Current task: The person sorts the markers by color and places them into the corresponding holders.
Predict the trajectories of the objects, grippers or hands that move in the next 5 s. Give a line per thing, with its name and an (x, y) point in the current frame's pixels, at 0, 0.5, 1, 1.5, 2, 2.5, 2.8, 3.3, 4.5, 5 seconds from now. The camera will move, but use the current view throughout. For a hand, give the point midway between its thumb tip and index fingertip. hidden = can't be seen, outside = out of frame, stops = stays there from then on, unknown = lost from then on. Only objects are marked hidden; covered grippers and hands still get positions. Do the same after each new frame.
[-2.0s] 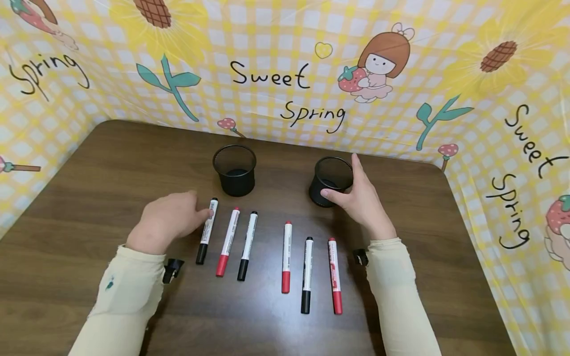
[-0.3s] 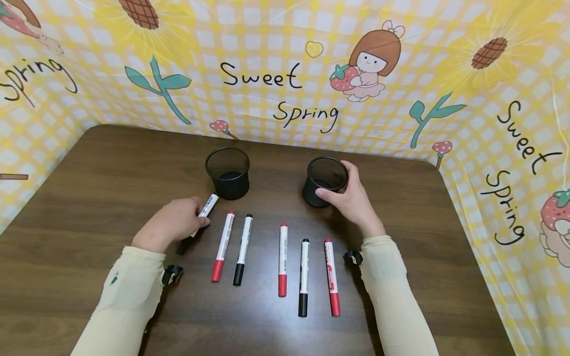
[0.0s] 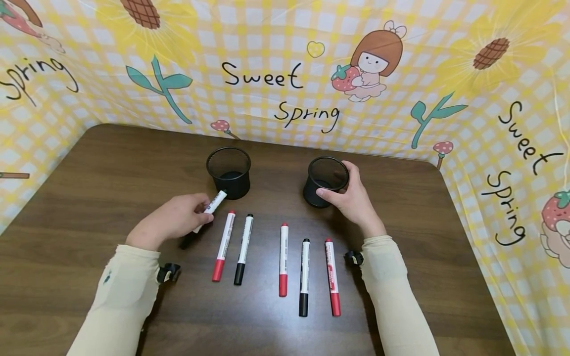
white marker with black cap: (204, 218) (217, 204) (219, 195) (236, 189) (269, 169) (307, 144) (324, 145) (331, 156) (332, 172) (331, 175)
left hand: (203, 216) (213, 206) (215, 196) (232, 190) (265, 169) (302, 147) (318, 147) (324, 157) (330, 161) (331, 160)

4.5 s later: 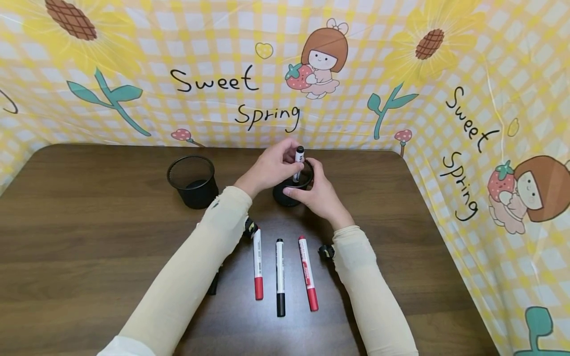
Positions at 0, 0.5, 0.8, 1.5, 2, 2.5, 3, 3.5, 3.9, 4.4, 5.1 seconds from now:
white marker with black cap: (297, 170) (297, 173) (295, 171) (286, 176) stops
white marker with black cap: (214, 286) (214, 286) (214, 286) (214, 286) (214, 286) (214, 264) (223, 248) (229, 241) (232, 232) (239, 223) (248, 166)
left hand: (294, 159) (295, 158) (294, 151) (258, 144) (215, 213) (212, 247) (219, 241) (230, 227) (232, 216) (237, 211) (243, 157)

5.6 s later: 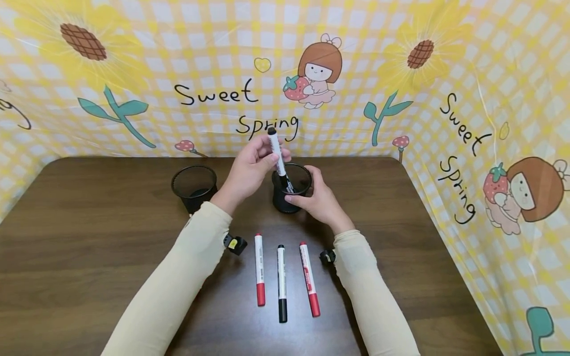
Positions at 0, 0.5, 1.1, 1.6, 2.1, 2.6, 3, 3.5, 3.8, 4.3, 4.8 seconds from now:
white marker with black cap: (278, 157) (283, 165) (284, 170) (285, 173) (286, 176) (287, 182) (282, 179) stops
left hand: (271, 148) (275, 157) (278, 162) (280, 163) (281, 167) (281, 166) (259, 150) (250, 189) (269, 241) (277, 270) (279, 266)

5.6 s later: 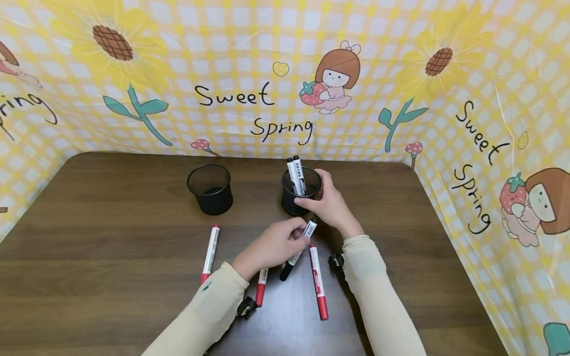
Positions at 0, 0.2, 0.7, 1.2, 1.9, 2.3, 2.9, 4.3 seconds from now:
white marker with black cap: (298, 248) (301, 239) (298, 216) (283, 173) (286, 168) (285, 172) (285, 173) (290, 181)
left hand: (298, 238) (299, 229) (291, 210) (275, 168) (277, 160) (277, 163) (277, 163) (261, 164)

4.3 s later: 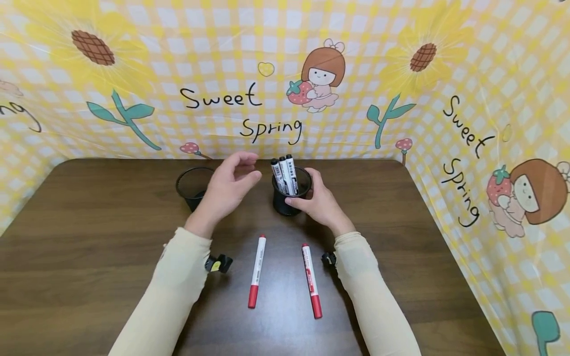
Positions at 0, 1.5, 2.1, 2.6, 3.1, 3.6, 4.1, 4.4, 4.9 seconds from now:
white marker with red cap: (203, 255) (203, 255) (207, 258) (211, 258) (210, 262) (208, 252) (222, 220) (219, 211) (225, 194)
right hand: (286, 184) (178, 273) (179, 274) (191, 260) (199, 256) (201, 257) (208, 224) (205, 214) (207, 201)

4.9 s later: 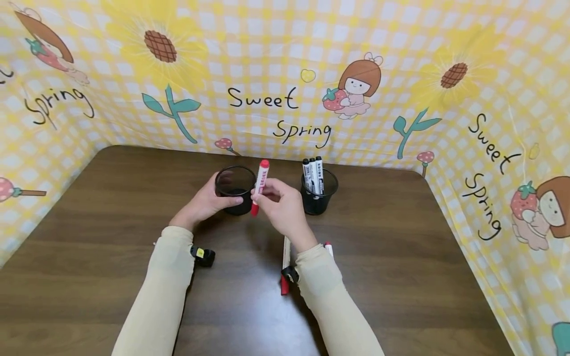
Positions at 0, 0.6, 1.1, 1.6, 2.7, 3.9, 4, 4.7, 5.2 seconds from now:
white marker with red cap: (259, 187) (245, 161) (224, 167) (223, 178) (223, 178) (226, 181) (229, 180) (240, 185) (242, 181)
right hand: (244, 192) (230, 165) (213, 173) (213, 183) (211, 185) (214, 169) (217, 165) (232, 166) (257, 216)

